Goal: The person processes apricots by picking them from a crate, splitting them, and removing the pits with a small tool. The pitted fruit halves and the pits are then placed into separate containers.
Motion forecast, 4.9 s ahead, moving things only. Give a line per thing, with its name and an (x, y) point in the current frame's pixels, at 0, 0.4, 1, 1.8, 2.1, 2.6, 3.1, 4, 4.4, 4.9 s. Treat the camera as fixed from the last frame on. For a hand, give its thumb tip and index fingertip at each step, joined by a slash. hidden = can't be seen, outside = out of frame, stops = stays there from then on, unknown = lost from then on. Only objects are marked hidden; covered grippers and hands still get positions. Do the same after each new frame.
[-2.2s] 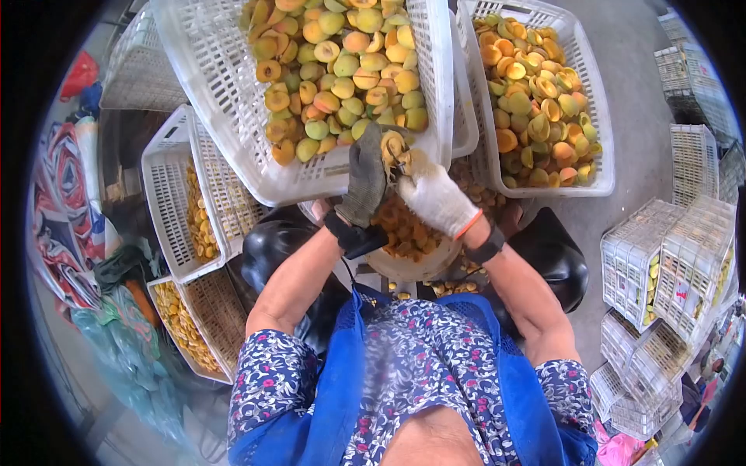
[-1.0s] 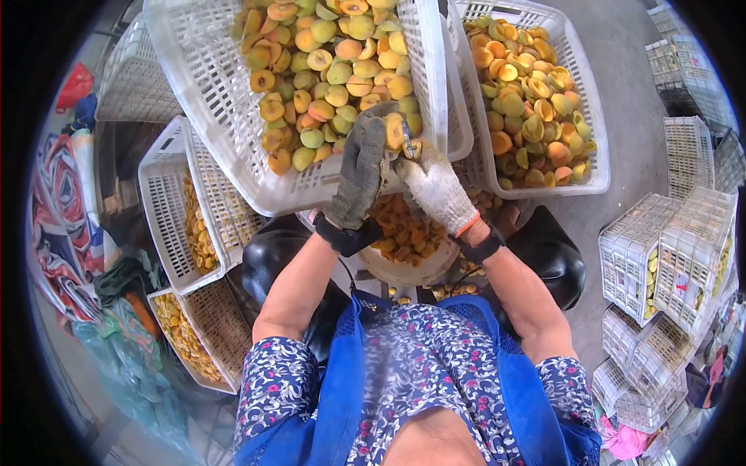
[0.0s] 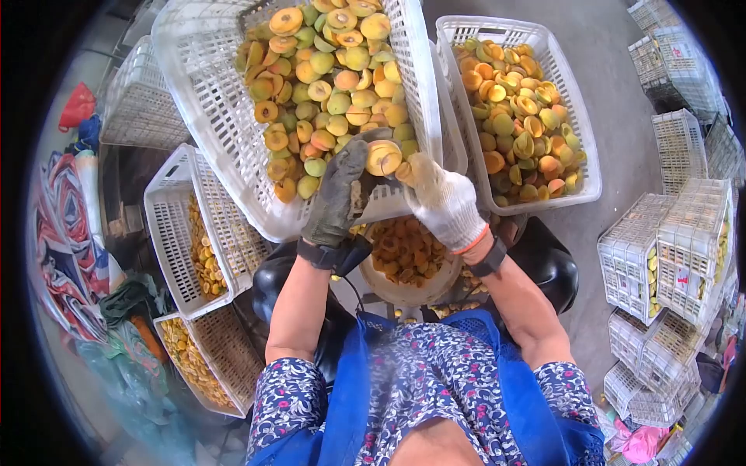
small metal pitting tool: (399, 170) (414, 171) (408, 171) (405, 174) (405, 186) (393, 205) (392, 220) (440, 231) (467, 228) hidden
pale yellow apricot half: (382, 157) (386, 155) (387, 156) (392, 162) (395, 175) (389, 191) (370, 187) hidden hidden hidden
left hand: (364, 144)/(387, 135) (375, 171)/(382, 130) (375, 167)/(395, 134) (378, 158)/(394, 143) (381, 157)/(403, 161) (375, 158)/(396, 179) (355, 152)/(378, 165) (383, 175)/(375, 163) (578, 99)/(552, 89) (440, 296)/(445, 273)
right hand: (409, 185)/(410, 172) (408, 190)/(415, 170) (409, 201)/(409, 182) (398, 190)/(396, 200) (401, 205)/(404, 219) (393, 220)/(392, 234) (405, 235)/(397, 243) (445, 246)/(439, 240) (473, 245)/(463, 235) (645, 267)/(636, 274)

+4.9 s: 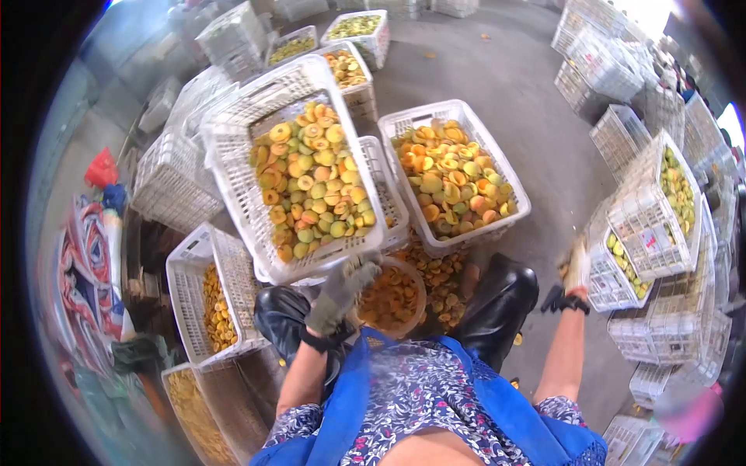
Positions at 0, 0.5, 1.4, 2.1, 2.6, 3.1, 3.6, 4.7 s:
small metal pitting tool: hidden hidden hidden hidden hidden hidden (504, 317) (520, 308)
left hand: (373, 268)/(378, 260) (352, 323)/(351, 300) (322, 335)/(321, 318) unknown
right hand: (578, 236)/(572, 246) (507, 345)/(516, 341) (509, 321)/(510, 323) (497, 306)/(497, 306) (485, 293)/(486, 293) (493, 317)/(494, 317) (493, 322)/(495, 322) (514, 311)/(514, 307)

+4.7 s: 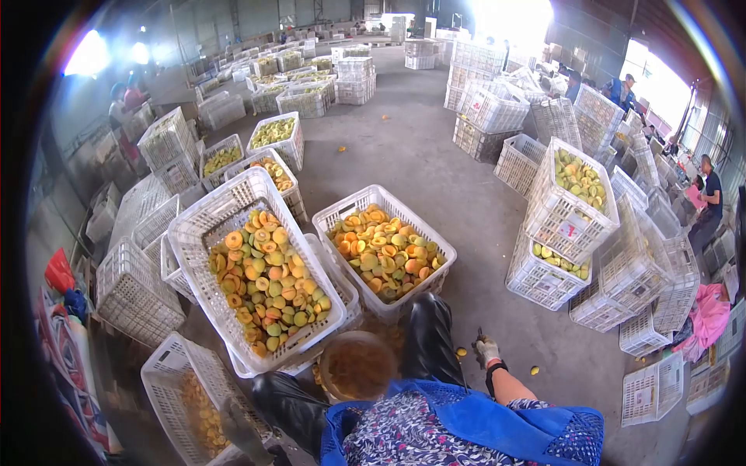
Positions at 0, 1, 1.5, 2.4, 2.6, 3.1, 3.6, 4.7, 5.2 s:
small metal pitting tool: (480, 337) (472, 339) (480, 337) (414, 225) (326, 217) (213, 121) (205, 194) hidden hidden
white plastic crate of unpitted apricot halves: (256, 268) (256, 268) (256, 268) (256, 268) (256, 268) (231, 272) (246, 273) (246, 279) (251, 279)
left hand: (235, 414)/(232, 411) (295, 437)/(288, 435) (288, 443)/(279, 440) (164, 358)/(153, 328) (228, 297)/(233, 288) (264, 298)/(268, 290) (331, 343)/(324, 326) (320, 348)/(319, 333) (318, 341)/(307, 321)
right hand: (476, 341)/(475, 338) (468, 348)/(471, 344) (471, 342)/(474, 341) (392, 234)/(397, 214) (326, 226)/(315, 206) (223, 132)/(218, 127) (206, 209)/(207, 196) (202, 212)/(203, 207) (204, 205)/(209, 197)

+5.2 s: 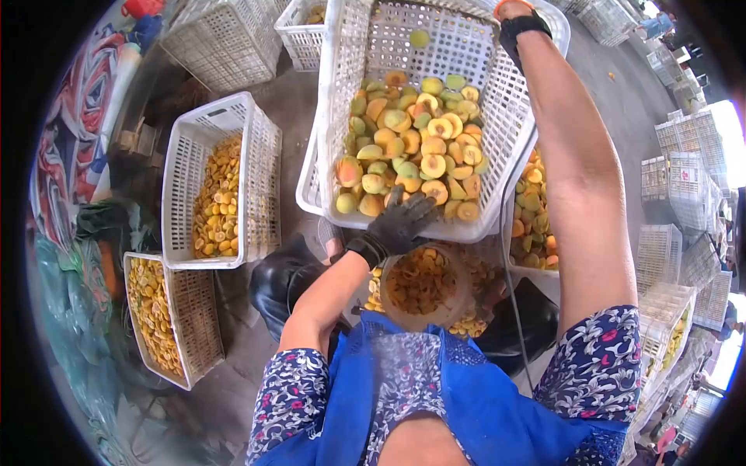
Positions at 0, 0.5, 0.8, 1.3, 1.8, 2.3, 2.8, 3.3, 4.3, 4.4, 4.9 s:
small metal pitting tool: hidden (673, 165) (608, 247) (520, 212) (496, 203) (479, 215) (472, 241) (469, 268) (497, 230) (494, 227) (482, 240)
yellow-orange apricot half: hidden hidden (432, 147) (484, 177) (499, 190) (486, 202) (484, 228) (459, 189) hidden hidden hidden
left hand: (426, 241)/(436, 211) (422, 228)/(421, 214) (430, 163)/(433, 154) (480, 179)/(485, 163) (495, 200)/(492, 180) (483, 190)/(493, 187) (488, 198)/(492, 229) (447, 162)/(463, 172) (488, 222)/(484, 201) (496, 230)/(492, 205) (494, 235)/(498, 217)
right hand: outside (658, 157)/(630, 140) (591, 246)/(588, 226) (504, 234)/(512, 223) (491, 232)/(493, 225) (472, 237)/(474, 230) (469, 250)/(463, 247) (469, 286)/(464, 285) (493, 256)/(493, 243) (490, 253)/(490, 242) (479, 253)/(478, 246)

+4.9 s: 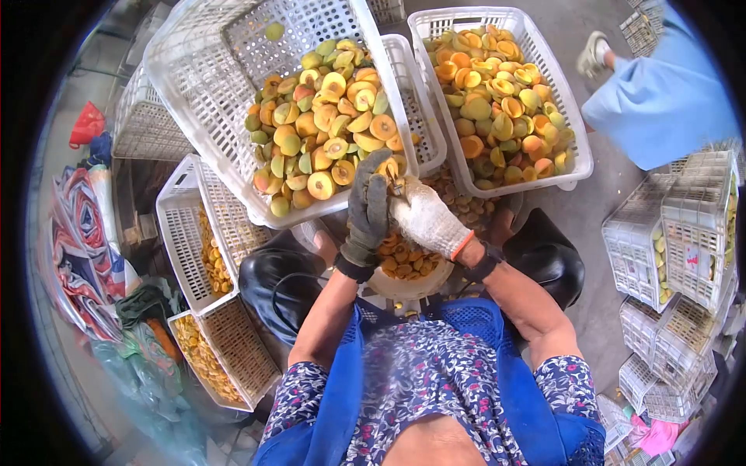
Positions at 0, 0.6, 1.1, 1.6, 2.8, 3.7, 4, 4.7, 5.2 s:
small metal pitting tool: (396, 186) (389, 200) (387, 236) (410, 221) (409, 169) (399, 190) (399, 190) (400, 208) (397, 211)
orange apricot half: (389, 171) (378, 193) (380, 222) (503, 97) hidden hidden hidden hidden hidden
large bright yellow apricot half: hidden hidden hidden hidden (340, 165) (375, 184) (379, 188) (389, 200) (386, 204)
left hand: (383, 179)/(386, 156) (365, 172)/(385, 173) (372, 196)/(390, 210) (322, 173)/(325, 155) (317, 174)/(337, 154) (334, 168)/(373, 159) (347, 170)/(380, 165) (377, 197)/(376, 174) (372, 170)/(393, 187)
right hand: (397, 203)/(397, 195) (390, 216)/(391, 224) (386, 259)/(381, 257) (416, 236)/(416, 234) (405, 192)/(408, 177) (403, 208)/(402, 186) (407, 209)/(404, 198) (404, 227)/(403, 218) (398, 226)/(397, 213)

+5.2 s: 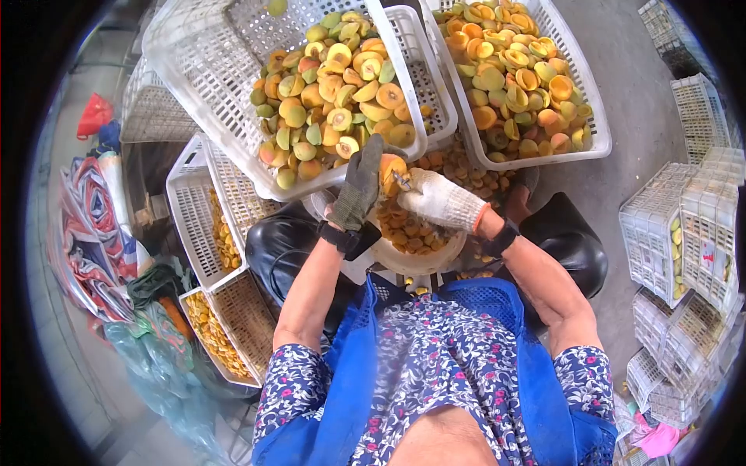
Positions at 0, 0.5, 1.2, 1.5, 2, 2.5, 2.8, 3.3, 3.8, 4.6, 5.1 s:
small metal pitting tool: (402, 181) (401, 167) (425, 137) (425, 176) (379, 222) (385, 225) (392, 239) (388, 244) (399, 220) (402, 196) (410, 185)
large bright yellow apricot half: (392, 174) (380, 167) (390, 153) (322, 183) (318, 226) (328, 255) (346, 263) (363, 243) (389, 208) (403, 178) (409, 166)
left hand: (376, 138)/(399, 157) (361, 139)/(384, 148) (363, 150)/(386, 131) (287, 196)/(308, 158) (309, 241)/(310, 184) (302, 289)/(312, 205) (346, 301)/(335, 216) (333, 251)/(359, 209) (367, 189)/(391, 182) (387, 160)/(402, 165) (400, 147)/(409, 148)
right hand: (403, 197)/(403, 183) (417, 178)/(418, 165) (412, 155)/(410, 143) (413, 203)/(413, 189) (382, 265)/(370, 252) (387, 268)/(361, 250) (390, 280)/(370, 261) (380, 272)/(369, 239) (392, 240)/(394, 222) (400, 212)/(409, 202) (405, 201)/(413, 214)

